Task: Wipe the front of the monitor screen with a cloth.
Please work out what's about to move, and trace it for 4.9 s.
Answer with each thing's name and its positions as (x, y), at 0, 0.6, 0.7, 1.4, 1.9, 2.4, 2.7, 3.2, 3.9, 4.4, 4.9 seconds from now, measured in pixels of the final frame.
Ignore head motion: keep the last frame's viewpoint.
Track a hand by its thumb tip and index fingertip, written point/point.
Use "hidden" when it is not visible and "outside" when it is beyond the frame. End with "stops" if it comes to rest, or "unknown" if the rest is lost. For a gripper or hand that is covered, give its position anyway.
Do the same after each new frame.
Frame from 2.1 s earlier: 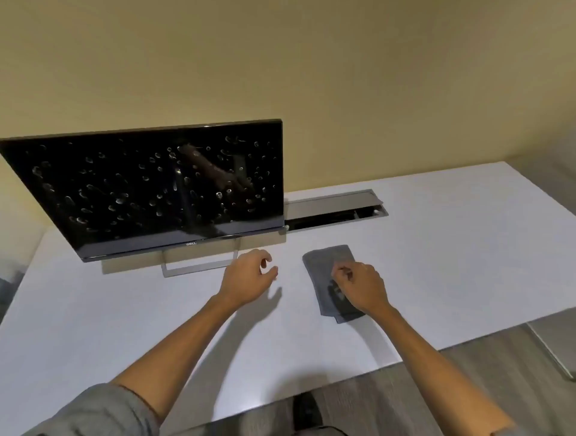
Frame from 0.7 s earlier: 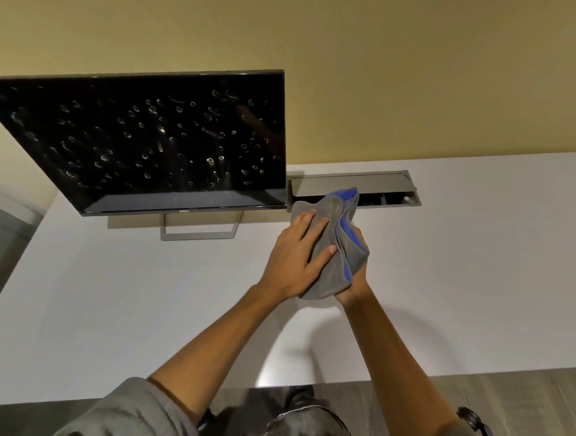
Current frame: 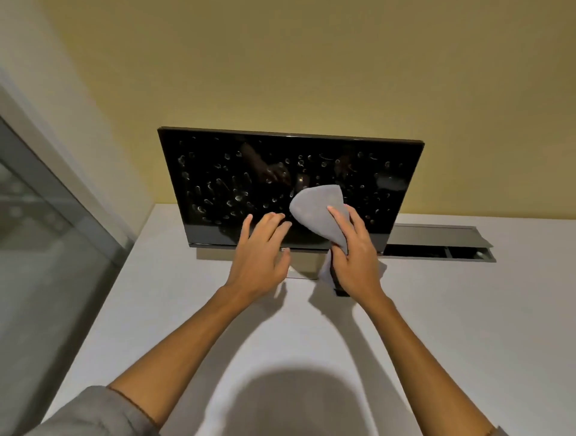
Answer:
grey and blue microfiber cloth: (326, 220) (214, 170) (209, 156) (223, 241) (223, 172) (253, 226) (288, 150) (309, 241) (354, 203) (381, 187) (390, 230)
left hand: (279, 245)/(281, 222) (151, 175)/(153, 125) (154, 167)/(161, 119) (161, 172)/(173, 129) (168, 168)/(181, 129) (208, 174)/(215, 126) (227, 167)/(231, 121) (256, 179)/(264, 130) (297, 176)/(312, 128) (318, 176)/(337, 128) (327, 179)/(347, 130)
right hand: (331, 235)/(328, 207) (226, 186)/(195, 168) (212, 170)/(186, 156) (224, 247)/(207, 244) (229, 187)/(199, 173) (252, 233)/(236, 233) (284, 158)/(263, 156) (314, 253)/(289, 243) (357, 217)/(332, 200) (392, 198)/(369, 181) (401, 246)/(370, 227)

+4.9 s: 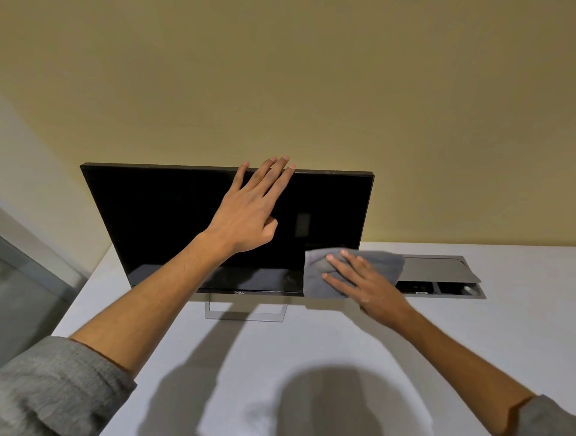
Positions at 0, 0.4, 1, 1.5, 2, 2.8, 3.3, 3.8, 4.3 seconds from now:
grey and blue microfiber cloth: (349, 271) (337, 272) (333, 237) (290, 257) (288, 259) (225, 212) (197, 251) (152, 226) (153, 291)
left hand: (269, 217)/(287, 164) (263, 217)/(280, 163) (231, 217)/(240, 161) (201, 215)/(207, 158) (172, 219)/(175, 163) (118, 219)/(120, 162) (92, 219)/(94, 163) (73, 213)/(76, 159) (72, 222)/(77, 164)
right hand: (366, 288)/(328, 268) (353, 291)/(325, 268) (343, 261)/(310, 232) (301, 263)/(268, 248) (295, 276)/(262, 258) (227, 237)/(203, 209) (202, 259)/(172, 250) (154, 246)/(123, 233) (161, 296)/(140, 281)

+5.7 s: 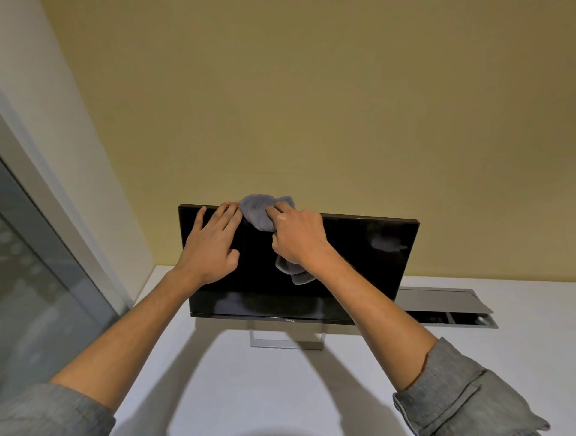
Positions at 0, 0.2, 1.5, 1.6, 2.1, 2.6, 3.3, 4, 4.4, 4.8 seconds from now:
grey and blue microfiber cloth: (277, 229) (312, 234) (413, 257) (411, 256) (379, 252) (257, 241) (210, 237) (333, 244) (405, 251) (425, 260)
left hand: (233, 250)/(240, 208) (258, 251)/(265, 208) (267, 242)/(274, 199) (261, 243)/(267, 199) (228, 242)/(237, 199) (175, 248)/(185, 203) (166, 249)/(175, 204) (253, 250)/(259, 206) (308, 248)/(314, 205) (332, 253)/(339, 209)
right hand: (278, 229)/(273, 209) (318, 232)/(310, 208) (411, 244)/(404, 223) (407, 242)/(401, 224) (378, 230)/(372, 227) (240, 230)/(242, 200) (196, 231)/(196, 196) (325, 237)/(319, 201) (399, 243)/(394, 208) (439, 235)/(430, 222)

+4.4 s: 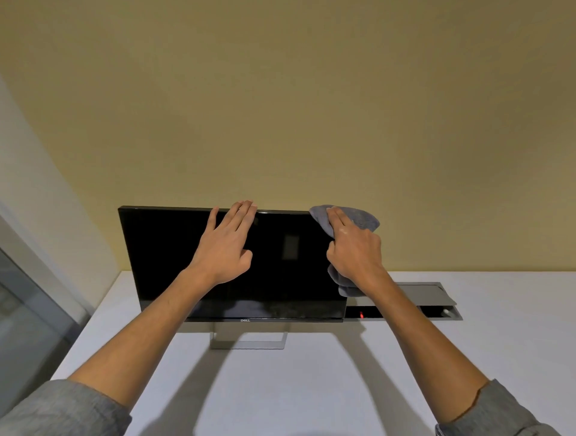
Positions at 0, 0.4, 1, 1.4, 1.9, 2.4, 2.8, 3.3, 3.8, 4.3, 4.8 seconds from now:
grey and blue microfiber cloth: (346, 245) (366, 253) (360, 274) (350, 327) (351, 359) (352, 321) (359, 259) (325, 270) (281, 302) (266, 318) (192, 295)
left hand: (248, 246)/(253, 202) (273, 250)/(278, 206) (295, 252)/(307, 207) (298, 256)/(310, 211) (289, 257)/(302, 211) (288, 256)/(300, 210) (281, 253)/(291, 207) (303, 255)/(307, 257) (277, 288)/(281, 295) (262, 288)/(264, 290) (184, 264)/(184, 267)
right hand: (340, 238)/(334, 203) (378, 228)/(371, 216) (362, 245)/(353, 233) (355, 293)/(344, 293) (350, 314)/(348, 318) (358, 286)/(349, 279) (365, 229)/(356, 215) (331, 251)/(329, 234) (287, 284)/(288, 276) (285, 297)/(279, 295) (239, 277)/(247, 263)

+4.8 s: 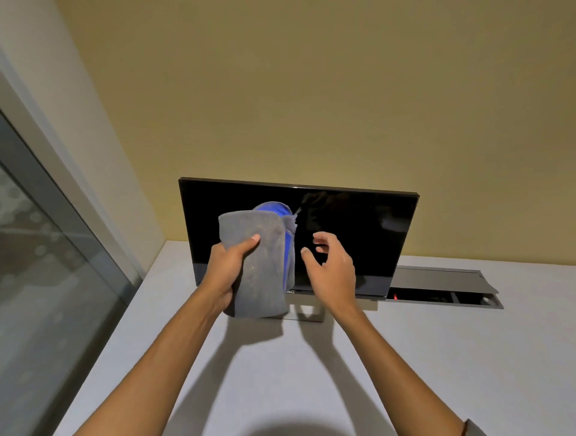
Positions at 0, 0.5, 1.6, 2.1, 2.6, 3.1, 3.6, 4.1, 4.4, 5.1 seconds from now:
grey and blue microfiber cloth: (258, 261) (131, 218) (182, 246) (188, 301) (184, 286) (172, 213) (171, 208) (182, 288) (189, 308) (240, 334)
left hand: (251, 232)/(250, 235) (135, 206)/(136, 208) (185, 242)/(188, 240) (194, 284)/(197, 294) (191, 270)/(197, 279) (175, 208)/(181, 216) (175, 204)/(186, 209) (194, 261)/(201, 276) (190, 291)/(194, 294) (241, 307)/(245, 313)
right hand: (302, 247)/(308, 235) (217, 208)/(232, 172) (214, 204)/(232, 173) (218, 208)/(230, 172) (219, 209)/(232, 172) (220, 204)/(233, 173) (220, 204)/(233, 174) (224, 211)/(232, 176) (227, 217)/(230, 180) (226, 350)/(232, 293)

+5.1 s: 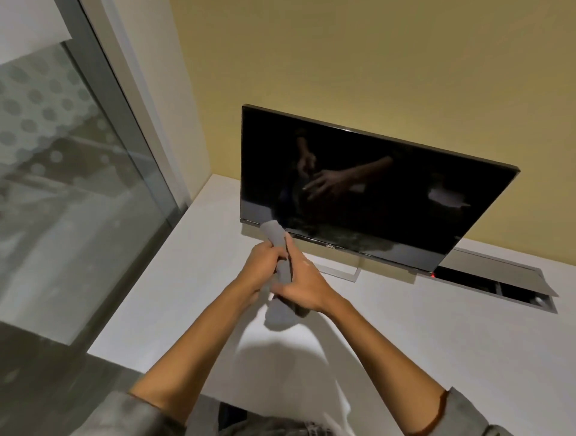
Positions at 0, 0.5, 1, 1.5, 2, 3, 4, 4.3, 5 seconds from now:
grey and blue microfiber cloth: (282, 274) (335, 285) (325, 303) (316, 309) (294, 283) (308, 302) (369, 302) (366, 315) (357, 324)
left hand: (286, 249)/(288, 255) (334, 262)/(334, 268) (326, 272)/(329, 273) (267, 290)/(261, 272) (280, 282)/(276, 262) (291, 284)/(283, 262) (316, 286)/(300, 261) (315, 287)/(300, 262) (292, 280)/(275, 260)
right hand: (268, 285)/(279, 234) (345, 265)/(345, 258) (319, 290)/(322, 276) (304, 302)/(321, 289) (293, 261)/(298, 242) (304, 281)/(312, 259) (360, 270)/(361, 271) (354, 288)/(358, 272) (347, 296)/(351, 279)

